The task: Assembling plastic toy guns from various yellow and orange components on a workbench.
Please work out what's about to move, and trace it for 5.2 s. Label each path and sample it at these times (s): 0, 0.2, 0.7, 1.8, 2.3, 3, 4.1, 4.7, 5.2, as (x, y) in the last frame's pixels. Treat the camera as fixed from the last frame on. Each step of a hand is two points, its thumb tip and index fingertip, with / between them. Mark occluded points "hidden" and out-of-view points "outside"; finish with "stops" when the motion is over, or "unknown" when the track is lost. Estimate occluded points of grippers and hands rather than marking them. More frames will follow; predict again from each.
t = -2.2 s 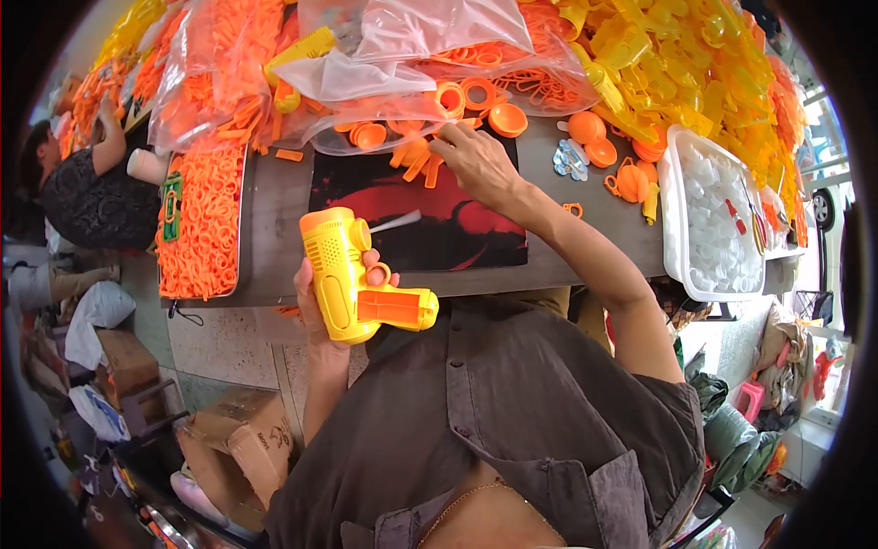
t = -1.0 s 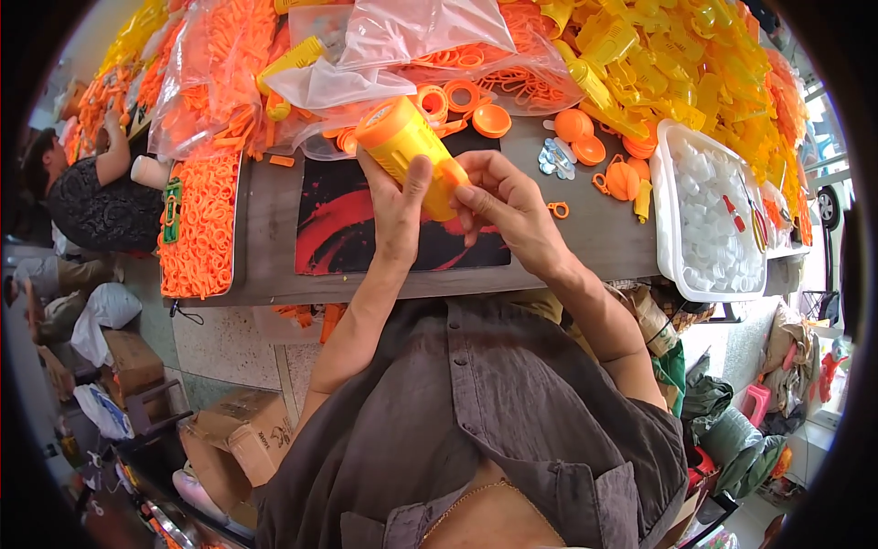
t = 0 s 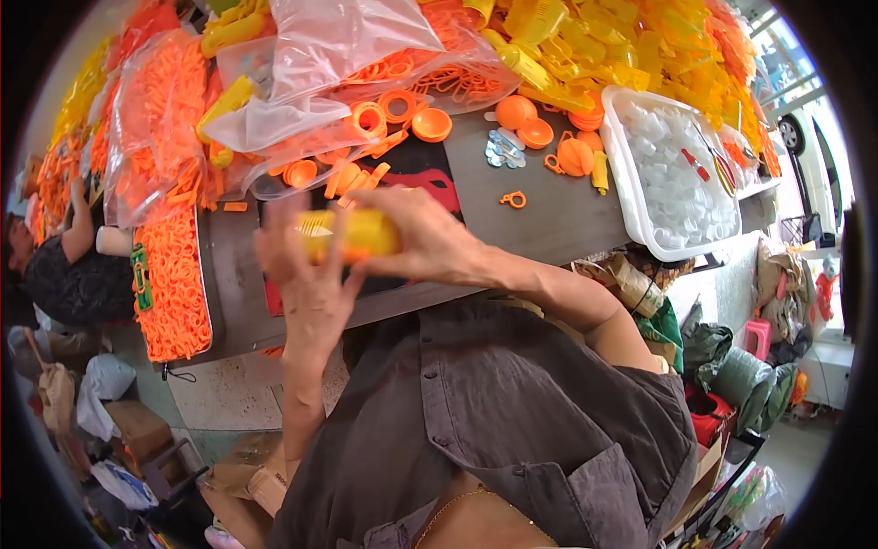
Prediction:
yellow toy gun with orange muzzle: (336, 236) (358, 243) (360, 232) (434, 270) (443, 274) (397, 248) (315, 268) (347, 268) (378, 277)
orange dome cap: hidden hidden (433, 107) hidden hidden (404, 232) (299, 246) (330, 242) (365, 246)
small orange end cap: hidden hidden hidden hidden hidden hidden (390, 207) (417, 215) hidden
left hand: (359, 265)/(329, 206) (371, 270)/(343, 217) (387, 256)/(333, 206) (441, 289)/(436, 233) (450, 291)/(447, 243) (422, 273)/(381, 217) (330, 277)/(276, 232) (358, 280)/(315, 224) (396, 287)/(346, 226)
right hand: (362, 271)/(352, 198) (420, 159)/(428, 146) (441, 102)/(449, 94) (412, 225)/(404, 224) (425, 231)/(418, 232) (340, 199)/(349, 207) (386, 231)/(376, 199) (410, 219)/(389, 207) (390, 163)/(369, 210)

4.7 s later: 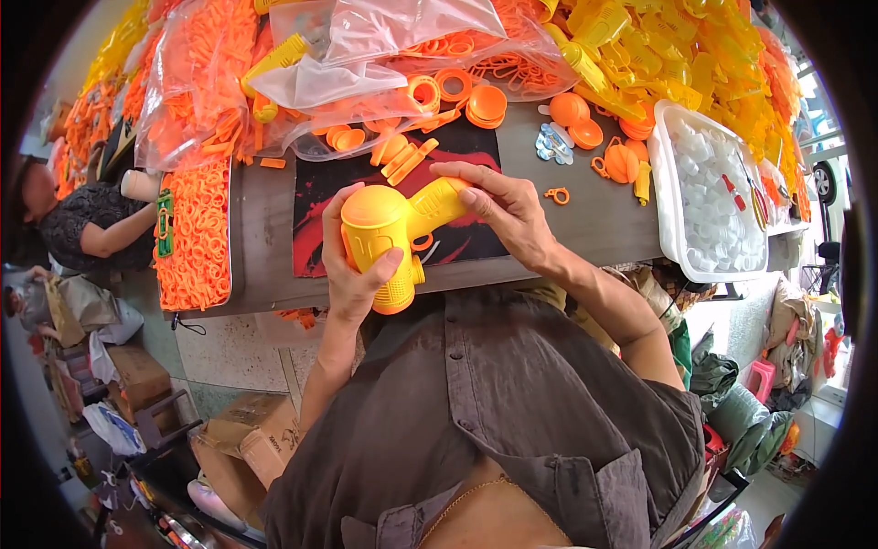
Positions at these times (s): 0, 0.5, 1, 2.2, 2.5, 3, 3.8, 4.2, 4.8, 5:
yellow toy gun with orange muzzle: (388, 236) (420, 250) (446, 237) (409, 224) (404, 226) (417, 221) (413, 174) (417, 184) (432, 186) (425, 206)
orange dome cap: (375, 207) (411, 217) (478, 293) (436, 274) (428, 275) (434, 272) hidden hidden hidden hidden
small orange end cap: (468, 194) hidden hidden (504, 236) (496, 236) (503, 238) hidden hidden (457, 274) (409, 285)
thin orange ring: hidden hidden hidden (492, 144) (468, 157) (481, 151) hidden hidden hidden hidden
left hand: (397, 250)/(360, 188) (436, 263)/(393, 194) (413, 232)/(414, 188) (413, 206)/(391, 178) (408, 209)/(382, 182) (425, 206)/(398, 175) (426, 178)/(386, 131) (431, 193)/(387, 136) (457, 183)/(417, 128) (458, 209)/(442, 134)
right hand: (461, 196)/(439, 181) (449, 138)/(419, 181) (493, 223)/(506, 226) (475, 160)/(481, 156) (482, 152)/(452, 161) (496, 153)/(470, 136) (434, 210)/(440, 186) (445, 202)/(433, 169) (453, 188)/(442, 168) (478, 165)/(444, 160)

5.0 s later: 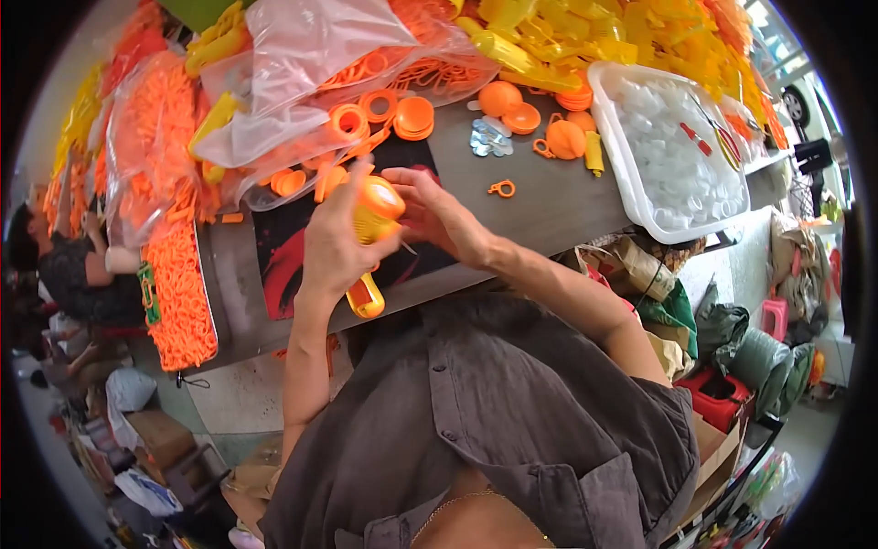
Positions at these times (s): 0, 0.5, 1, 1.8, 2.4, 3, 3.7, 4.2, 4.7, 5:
yellow toy gun with orange muzzle: (370, 231) (382, 230) (391, 209) (385, 236) (399, 207) (397, 207) (396, 208) (400, 199) (401, 211) (393, 220)
small orange end cap: (370, 310) (373, 302) (391, 285) (401, 284) (406, 282) (402, 285) (399, 283) (399, 277) stops
thin orange ring: hidden (414, 240) (424, 217) (431, 212) (436, 209) (433, 212) (432, 211) (436, 205) hidden hidden
blue sticker: hidden hidden hidden hidden hidden hidden hidden (461, 137) (440, 159) (425, 176)
left hand: (403, 227)/(371, 157) (368, 246)/(352, 213) (378, 229)/(356, 199) (368, 224)/(360, 202) (364, 221)/(355, 203) (363, 223)/(355, 204) (364, 218)/(355, 200) (380, 219)/(368, 194) (367, 203)/(350, 171) (347, 214)/(340, 194)
right hand: (411, 179)/(383, 180) (427, 86)/(423, 81) (428, 92)/(427, 78) (376, 209)/(377, 203) (497, 140)/(499, 133) (492, 135)/(488, 125) (477, 141)/(488, 132) (459, 142)/(467, 127) (409, 164)/(423, 156) (371, 214)/(385, 202)

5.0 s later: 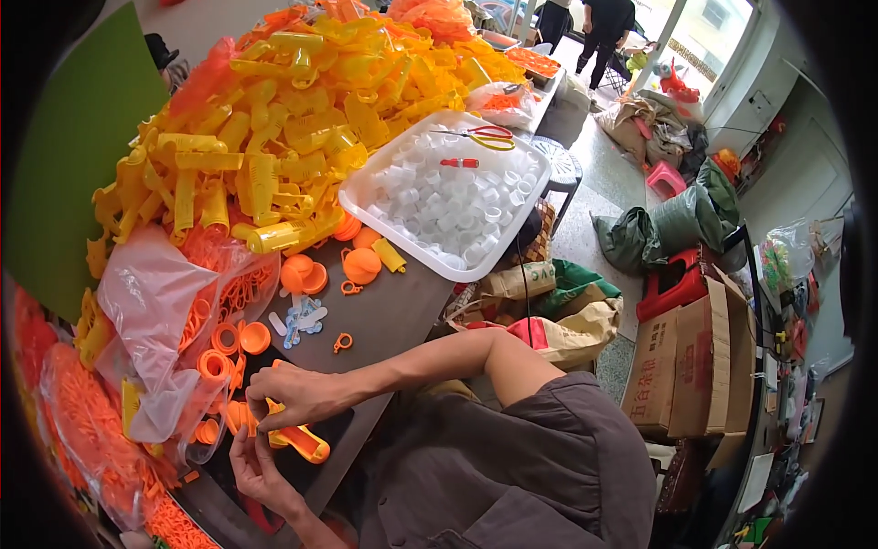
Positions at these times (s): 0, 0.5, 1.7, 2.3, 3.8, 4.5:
yellow toy gun with orange muzzle: (284, 423) (282, 419) (281, 404) (276, 411) (283, 407) (275, 427)
small orange end cap: (321, 453) (322, 453) (331, 448) (332, 446) (336, 448) (334, 421)
blue sticker: (285, 375) (280, 419) (285, 382) (279, 398) (281, 408) hidden
left hand: (255, 437)/(242, 425) (277, 461)/(263, 452) (283, 420)/(268, 413) (286, 421)/(268, 408) (288, 424)/(280, 416) (288, 435)/(252, 413)
right hand: (265, 431)/(269, 415) (282, 406)/(285, 392) (289, 372)/(296, 361) (302, 401)/(279, 404) (295, 403)/(268, 384) (253, 297)/(259, 290)

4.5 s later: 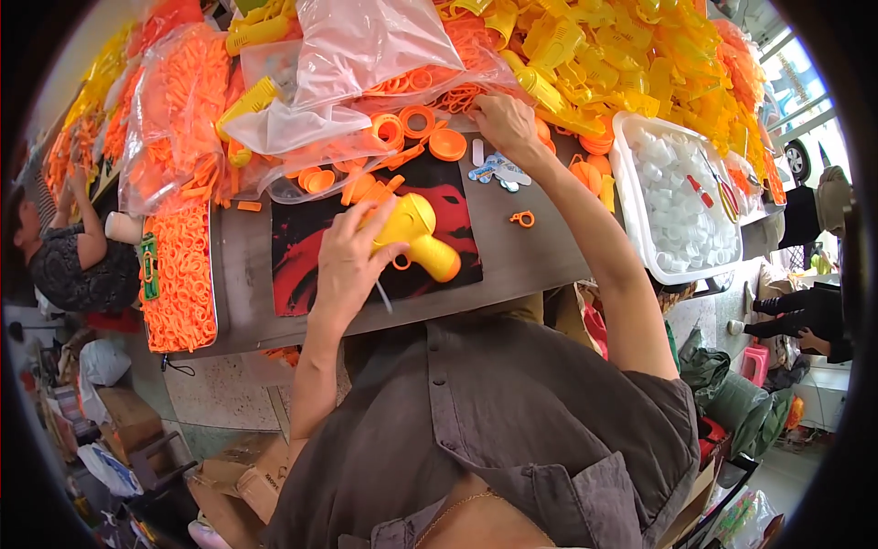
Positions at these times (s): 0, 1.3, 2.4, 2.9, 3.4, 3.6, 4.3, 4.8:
yellow toy gun with orange muzzle: (407, 228) (424, 233) (430, 217) stops
orange dome cap: (418, 213) hidden (453, 203) hidden hidden hidden hidden hidden
small orange end cap: (450, 269) (473, 264) (475, 259) stops
blue sticker: hidden hidden (500, 172) (447, 200) (434, 208) stops
left hand: (406, 244)/(390, 197) (405, 211)/(396, 197) (421, 216)/(405, 193) (417, 224)/(412, 205) stops
right hand: (469, 113)/(476, 113) (423, 205)/(427, 197) (494, 163)/(506, 160) (462, 196)/(472, 186) (450, 200)/(463, 192) (451, 200)/(463, 194) (449, 214)/(433, 190) (438, 205)/(433, 191)

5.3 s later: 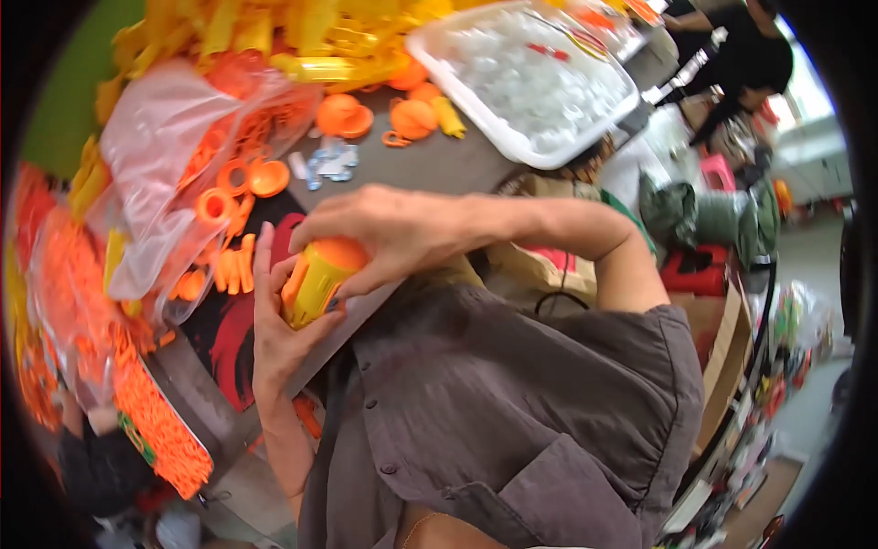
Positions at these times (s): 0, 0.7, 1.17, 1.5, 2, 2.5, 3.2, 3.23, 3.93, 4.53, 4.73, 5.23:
yellow toy gun with orange muzzle: (318, 279) (575, 226) hidden hidden hidden hidden hidden hidden hidden hidden hidden hidden
yellow toy gun body: (115, 258) (115, 258) (115, 258) (122, 235) (126, 246) (85, 333) (204, 351) (207, 344) (232, 260) (207, 303) (232, 318) (230, 338)
round orange nozzle piece: hidden hidden hidden hidden hidden (215, 216) (277, 253) (278, 254) hidden hidden hidden hidden
left hand: (337, 318)/(280, 239) (295, 314)/(282, 280) (309, 309)/(296, 278) (113, 268)/(110, 257) (127, 259)/(110, 238) (79, 327)/(58, 335) (219, 356)/(165, 339) (227, 349)/(170, 333) (196, 248)/(225, 227) (176, 316)/(204, 265) (198, 321)/(206, 286) (195, 345)/(201, 315)
right hand: (349, 279)/(297, 234) (576, 236)/(586, 215) (592, 108)/(588, 98) (305, 263)/(288, 266) (293, 265)/(279, 263) (208, 230)/(213, 221) (302, 283)/(295, 256) (296, 287)/(293, 258) (254, 239)/(270, 217) (218, 245)/(213, 247) (223, 272)/(226, 254) (213, 294)/(231, 299)

